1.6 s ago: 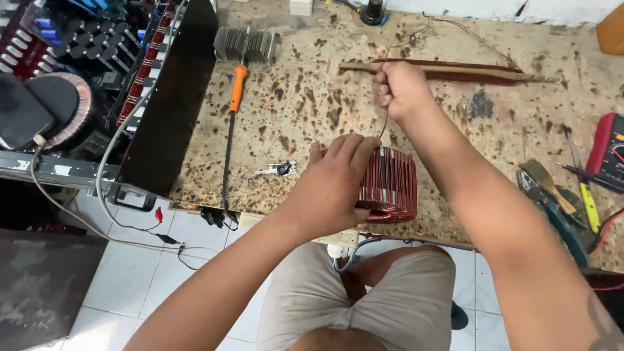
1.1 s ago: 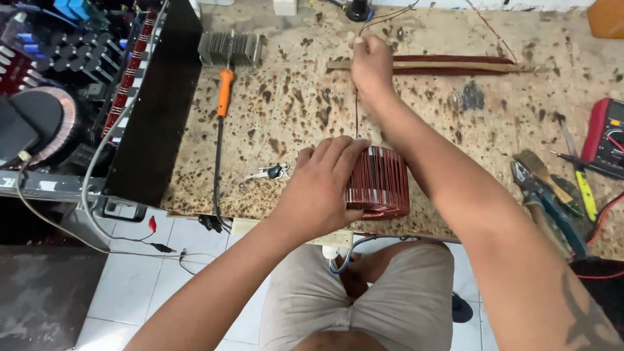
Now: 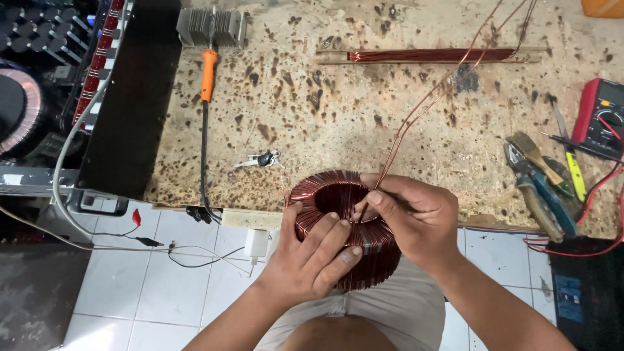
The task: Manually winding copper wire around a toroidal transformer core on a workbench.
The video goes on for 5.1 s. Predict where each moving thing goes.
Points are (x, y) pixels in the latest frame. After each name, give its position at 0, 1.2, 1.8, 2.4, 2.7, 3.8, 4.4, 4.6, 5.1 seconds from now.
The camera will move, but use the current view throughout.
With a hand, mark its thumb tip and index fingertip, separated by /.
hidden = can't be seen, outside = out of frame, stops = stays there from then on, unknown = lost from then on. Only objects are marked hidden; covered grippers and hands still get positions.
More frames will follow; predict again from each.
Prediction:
copper-wound toroidal core: (346, 229) (336, 222) (333, 219) (342, 169) (343, 167) (343, 169) (344, 167) stops
loose length of copper wire: (400, 137) (375, 124) (387, 131) (370, 80) (365, 63) (373, 66) (427, 158) (434, 203) (424, 214)
left hand: (349, 252)/(355, 249) (325, 240)/(337, 234) (313, 228)/(326, 223) (338, 199)/(320, 128) (334, 199)/(326, 121) (338, 198)/(324, 122) (340, 198)/(337, 124) (349, 195)/(338, 128) (345, 198)/(339, 124)
right hand: (372, 196)/(367, 187) (348, 180)/(349, 171) (354, 184)/(346, 180) (346, 107)/(334, 109) (344, 97)/(332, 91) (339, 99)/(340, 82) (378, 200)/(357, 197) (385, 241)/(369, 239) (362, 268)/(348, 261)

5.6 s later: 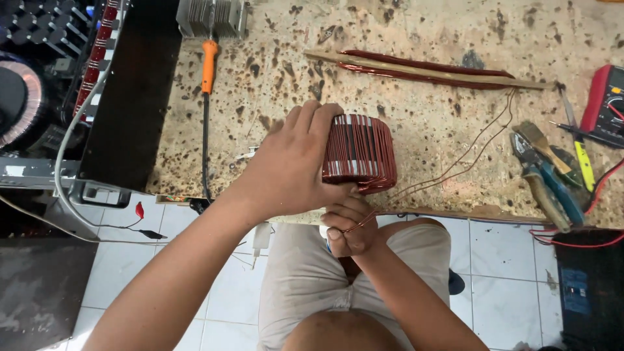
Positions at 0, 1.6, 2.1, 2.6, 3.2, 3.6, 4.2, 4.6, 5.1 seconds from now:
copper-wound toroidal core: (353, 153) (325, 138) (326, 133) (349, 160) (360, 151) (352, 146) (333, 150) (334, 148) (334, 144)
wooden shuttle wound with copper wire: (426, 71) hidden hidden hidden (337, 88) (440, 53) (460, 48) stops
loose length of copper wire: (414, 188) (426, 198) hidden hidden (335, 229) (365, 114) (365, 69) (354, 57) (327, 77)
left hand: (355, 190)/(336, 114) (326, 127)/(306, 83) (326, 119)/(299, 85) (362, 181)/(339, 96) (355, 186)/(363, 104) (338, 181)/(339, 96) (326, 178)/(314, 100) (333, 181)/(316, 102) (328, 178)/(315, 101)

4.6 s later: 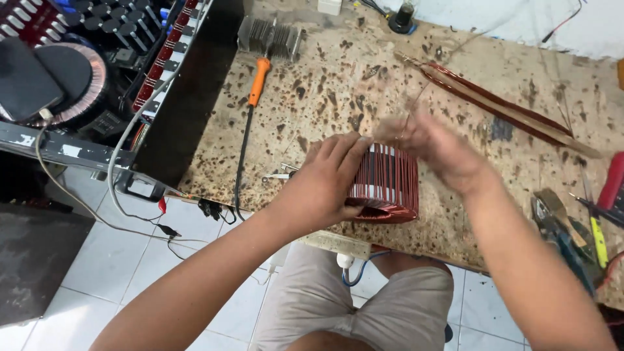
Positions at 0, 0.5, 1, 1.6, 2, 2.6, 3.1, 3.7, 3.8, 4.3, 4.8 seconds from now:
copper-wound toroidal core: (377, 182) (379, 179) (380, 179) (377, 233) (374, 242) (388, 190) (382, 177) stops
loose length of copper wire: (414, 105) (377, 114) (370, 110) (436, 137) (460, 170) (456, 117) (478, 232) (463, 230) (464, 226) (420, 263) (420, 263)
left hand: (368, 213)/(369, 138) (366, 209)/(370, 137) (366, 212)/(370, 139) (360, 246)/(381, 238) (371, 269)/(381, 266) (380, 213)/(375, 141) (372, 209)/(372, 132) (364, 210)/(382, 140) (375, 215)/(380, 141) (368, 212)/(369, 138) (371, 209)/(369, 135)
right hand: (430, 102)/(386, 116) (380, 64)/(369, 60) (366, 42)/(360, 56) (395, 196)/(391, 188) (403, 221)/(399, 215) (407, 132)/(389, 134) (395, 237)/(376, 226) (375, 250)/(362, 238) (370, 244)/(359, 234) (471, 285)/(454, 271) (568, 141)/(550, 156)

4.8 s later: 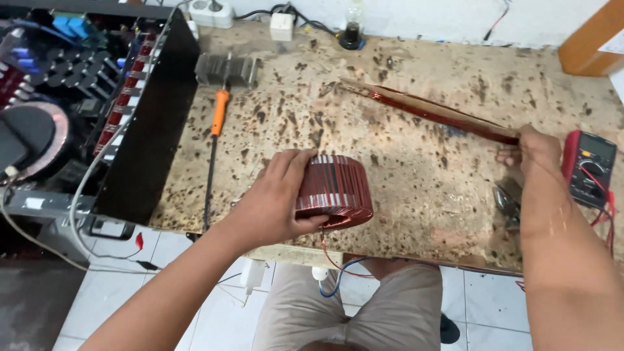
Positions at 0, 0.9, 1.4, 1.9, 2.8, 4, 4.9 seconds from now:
wooden shuttle wound with copper wire: (444, 114) (531, 132) (384, 197) (390, 214) (418, 307) (333, 231) (434, 81)
loose length of copper wire: (341, 268) (328, 276) (344, 327) (334, 332) (324, 317) (318, 312) (360, 142)
left hand: (325, 223)/(313, 154) (322, 200)/(320, 145) (325, 221)/(323, 178) (329, 224)/(329, 175) (331, 222)/(328, 180) (326, 220)/(321, 179) (309, 215)/(310, 178)
right hand: (519, 130)/(506, 145) (552, 91)/(577, 76) (358, 225)/(354, 195) (363, 233)/(353, 196) (414, 333)/(409, 310) (403, 208)/(398, 204) (448, 67)/(454, 67)

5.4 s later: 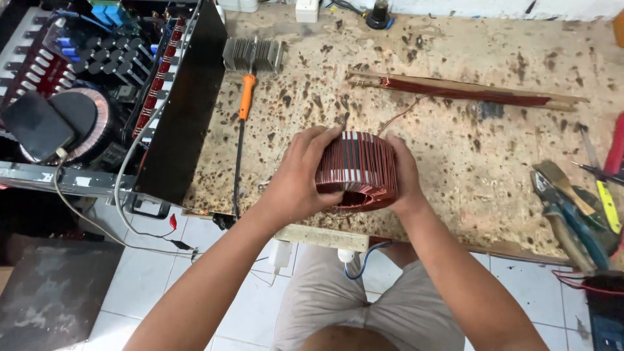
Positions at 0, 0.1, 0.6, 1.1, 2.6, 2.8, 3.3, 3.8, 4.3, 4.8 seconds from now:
copper-wound toroidal core: (355, 172) (359, 163) (377, 199) (380, 200) (364, 238) (364, 237) (376, 195) (379, 184) stops
loose length of copper wire: (400, 114) (400, 114) (410, 98) (363, 134) (413, 131) (413, 135) (402, 102) (458, 194) (451, 255) (460, 220)
left hand: (340, 193)/(340, 125) (345, 198)/(346, 130) (359, 221)/(368, 156) (380, 224)/(369, 155) (362, 260)/(368, 252) (357, 257)/(366, 248) (376, 216)/(350, 145) (372, 214)/(351, 133) (375, 216)/(361, 141) (379, 224)/(370, 146)
right hand: (389, 134)/(369, 143) (394, 140)/(379, 150) (395, 113)/(387, 116) (359, 68)/(360, 66) (392, 201)/(385, 198) (393, 205)/(387, 203) (384, 144)/(375, 151) (393, 215)/(379, 211) (400, 268)/(388, 258) (369, 248)/(363, 240)

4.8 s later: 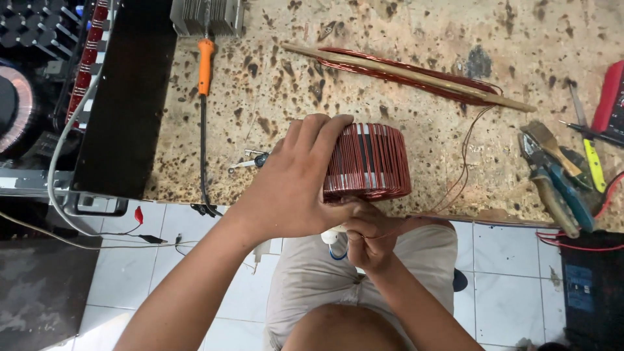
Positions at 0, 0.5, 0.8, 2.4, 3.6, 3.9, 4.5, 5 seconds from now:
copper-wound toroidal core: (363, 162) (363, 164) (360, 162) (343, 148) (348, 155) (348, 156) (349, 156) (349, 148)
wooden shuttle wound with copper wire: (409, 77) (409, 77) (410, 78) (399, 253) (469, 21) stops
loose length of copper wire: (449, 198) (453, 190) (453, 190) (374, 261) (429, 61) (392, 48) (355, 32) (307, 66)
left hand: (361, 209)/(347, 122) (363, 199)/(344, 122) (362, 194)/(340, 114) (353, 155)/(322, 86) (339, 187)/(331, 103) (338, 190)/(331, 107) (342, 186)/(333, 105) (363, 181)/(344, 107)
right hand: (353, 233)/(346, 224) (429, 268)/(407, 282) (451, 99)/(467, 71) (424, 345)/(428, 305) (413, 56)/(377, 91) outside (365, 42)/(358, 48) (320, 21)/(320, 20)

